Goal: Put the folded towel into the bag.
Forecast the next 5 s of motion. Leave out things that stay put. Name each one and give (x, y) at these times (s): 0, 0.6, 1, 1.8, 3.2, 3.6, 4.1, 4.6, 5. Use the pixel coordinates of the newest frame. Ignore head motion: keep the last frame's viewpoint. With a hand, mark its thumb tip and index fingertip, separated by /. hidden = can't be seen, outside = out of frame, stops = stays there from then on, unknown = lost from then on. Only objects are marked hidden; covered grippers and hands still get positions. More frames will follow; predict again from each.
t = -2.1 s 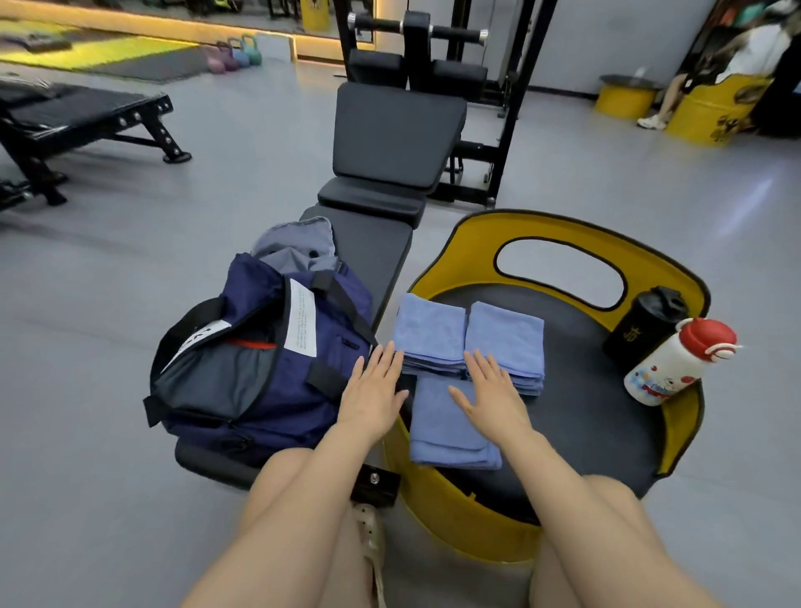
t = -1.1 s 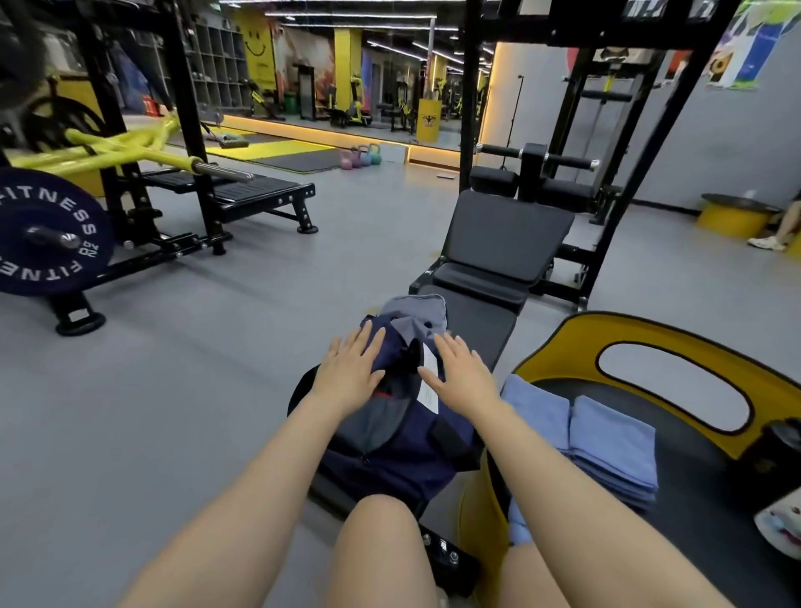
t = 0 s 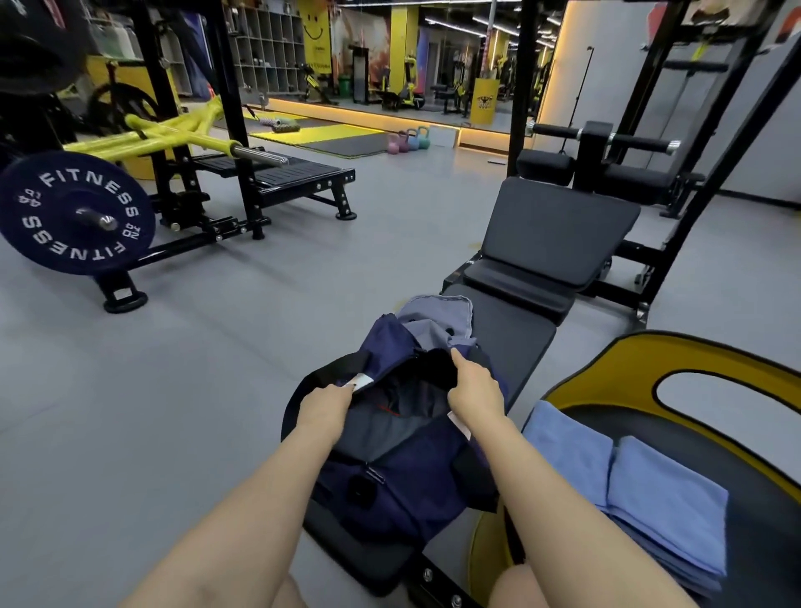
navy duffel bag: (394, 426) (402, 446) (401, 446) (398, 418) (404, 434) stops
blue towel: (558, 589) (558, 589) (558, 589) (558, 589) (558, 589) (585, 592) (547, 559) (548, 559) (554, 561)
left hand: (331, 404)/(346, 383) (350, 415)/(370, 380) (350, 387)/(372, 347) (376, 378)/(378, 330) (350, 417)/(369, 371) (354, 420)/(378, 378) (354, 421)/(380, 379) (355, 420)/(379, 378) (351, 417)/(373, 375)
right hand: (467, 391)/(455, 346) (477, 393)/(452, 342) (428, 385)/(438, 374) (437, 297)/(435, 296) (515, 457)/(517, 470) (519, 538)/(561, 529) (520, 532)/(518, 492) (544, 533)/(574, 522) (549, 535)/(566, 541)

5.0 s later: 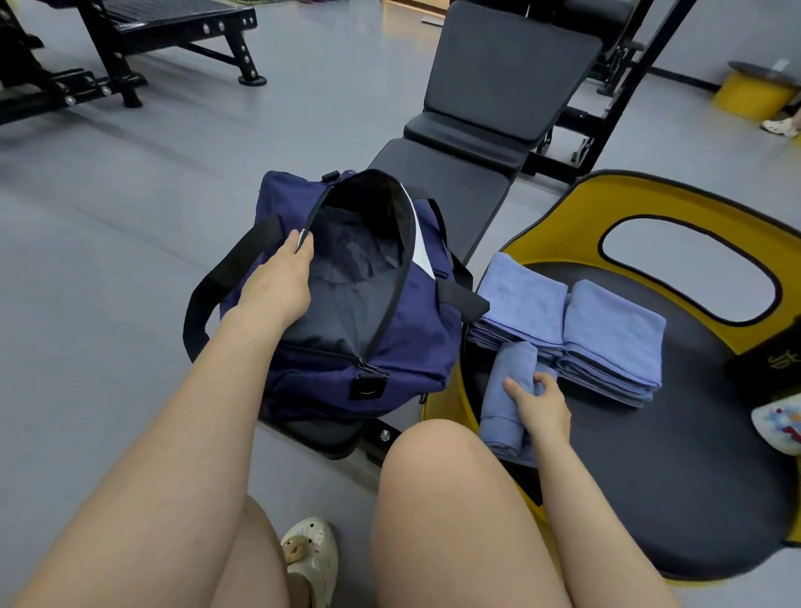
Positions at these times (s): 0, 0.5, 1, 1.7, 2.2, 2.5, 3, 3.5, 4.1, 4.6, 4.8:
navy duffel bag: (350, 297) (351, 296) (344, 299) (333, 303) (329, 295) stops
blue towel: (512, 399) (511, 370) (482, 225) (325, 207) (332, 226) (343, 239) (349, 248) (355, 250) (352, 255) (357, 253) (350, 252)
left hand: (280, 276)/(303, 225) (286, 274)/(304, 223) (267, 265)/(284, 206) (266, 237)/(267, 184) (267, 237)/(267, 176) (277, 241)/(277, 181) (282, 246)/(282, 184) (285, 252)/(292, 191) (274, 249)/(288, 184) stops
right hand: (508, 377)/(522, 380) (512, 348)/(522, 342) (477, 208)/(526, 172) (330, 207)/(334, 176) (334, 218)/(341, 208) (335, 240)/(358, 231) (315, 269)/(318, 238) (313, 255)/(330, 222) (302, 279)/(327, 236) (314, 257)/(328, 232) (304, 260)/(313, 232)

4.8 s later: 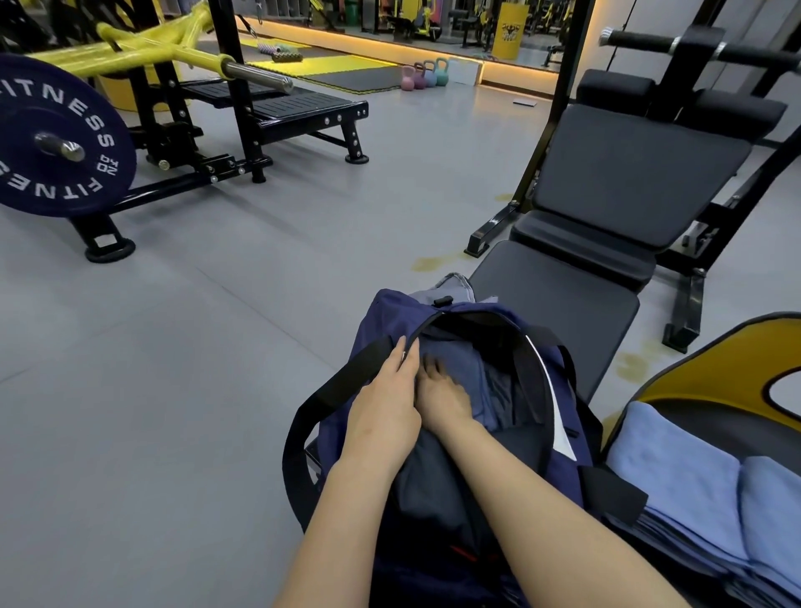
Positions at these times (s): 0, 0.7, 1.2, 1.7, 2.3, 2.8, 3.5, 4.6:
navy duffel bag: (444, 461) (445, 464) (452, 468) (464, 460) (471, 456) (471, 455) (471, 456) (462, 453)
blue towel: (681, 471) (681, 471) (681, 471) (681, 471) (693, 481) (678, 474) (662, 458) (661, 421)
left hand: (395, 399)/(413, 324) (386, 403)/(412, 333) (403, 409)/(422, 340) (413, 416)/(440, 346) (419, 414)/(446, 349) (420, 412)/(448, 348) (420, 412)/(448, 349) (400, 394)/(424, 332)
right hand: (409, 385)/(419, 351) (409, 384)/(427, 350) (441, 372)/(461, 328) (581, 370)/(594, 336) (609, 438)/(651, 420) (660, 453)/(638, 420) (655, 448)/(680, 428) (671, 412)/(683, 384)

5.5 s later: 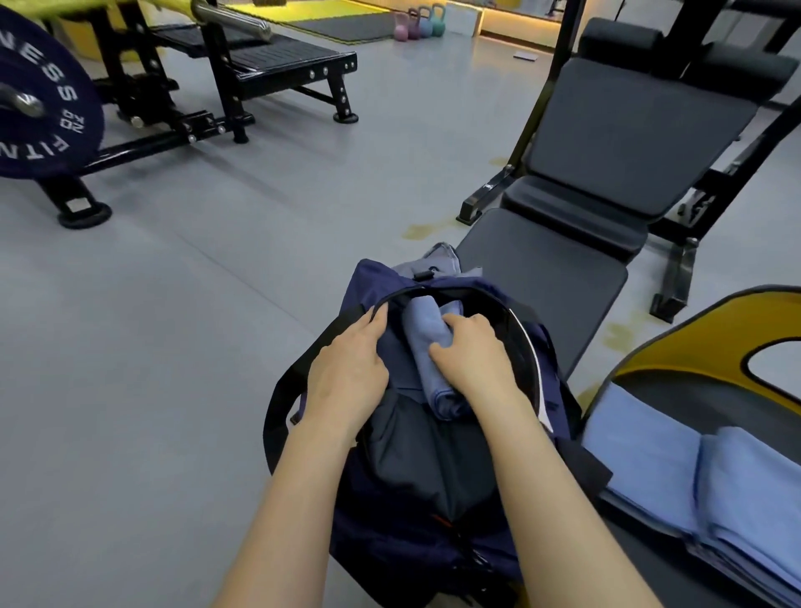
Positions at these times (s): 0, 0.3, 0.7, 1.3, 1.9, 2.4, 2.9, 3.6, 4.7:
navy duffel bag: (419, 426) (424, 425) (424, 424) (431, 423) (429, 426) (429, 425) (429, 428) (433, 428) (446, 428)
blue towel: (433, 351) (439, 333) (435, 335) (432, 345) (427, 348) stops
blue towel: (642, 451) (642, 451) (642, 451) (642, 451) (642, 451) (642, 451) (642, 451) (642, 451) (662, 453)
left hand: (358, 343)/(380, 289) (367, 347)/(388, 293) (362, 348)/(385, 291) (364, 351)/(385, 294) (362, 354)/(385, 295) (359, 351)/(380, 293) (369, 355)/(389, 297) (387, 371)/(408, 311) (403, 367)/(422, 316)
right hand: (444, 344)/(443, 338) (446, 331)/(453, 312) (413, 351)/(441, 342) (393, 349)/(398, 350) (399, 360)/(416, 324) (392, 345)/(413, 309) (386, 353)/(399, 315) (476, 308)/(493, 270) (580, 418)/(620, 400)

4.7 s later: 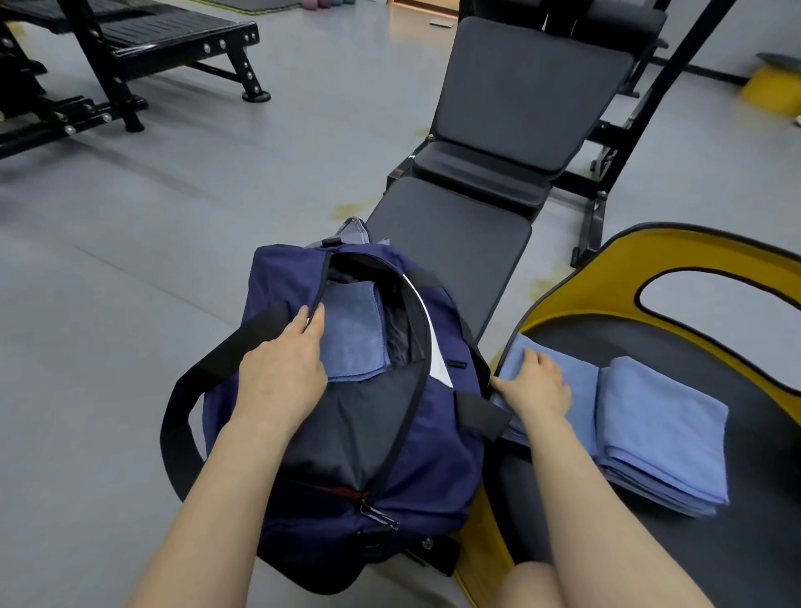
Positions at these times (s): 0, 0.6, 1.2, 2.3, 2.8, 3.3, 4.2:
navy duffel bag: (350, 404) (349, 404) (348, 402) (344, 406) (332, 409) (320, 407) (321, 405)
blue towel: (558, 391) (540, 379) (545, 388) (528, 309) (374, 264) (333, 332) (327, 316)
left hand: (297, 349)/(314, 294) (297, 344)/(313, 291) (299, 344)/(313, 292) (260, 349)/(285, 281) (238, 347)/(259, 272) (243, 348)/(260, 273) (245, 348)/(260, 275)
right hand: (493, 372)/(529, 349) (540, 359)/(530, 323) (549, 367)/(571, 366) (543, 290)/(546, 275) (392, 244)/(387, 213) (351, 318)/(351, 325) (300, 331)/(323, 300)

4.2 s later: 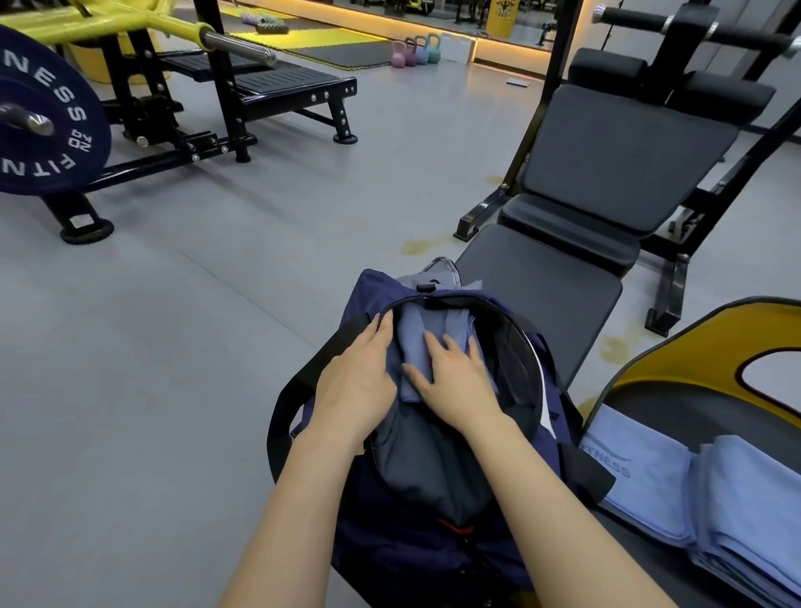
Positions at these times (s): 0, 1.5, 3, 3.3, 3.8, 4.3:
navy duffel bag: (428, 432) (427, 433) (424, 438) (425, 442) (442, 444) (453, 439)
left hand: (367, 368)/(385, 304) (364, 367)/(385, 302) (372, 377)/(389, 306) (373, 390)/(400, 322) (385, 404)/(415, 333) (385, 395)/(418, 330)
right hand: (407, 359)/(425, 332) (403, 349)/(407, 333) (387, 386)/(404, 336) (409, 359)/(426, 308) (526, 347)/(547, 309) (617, 419)/(634, 403)

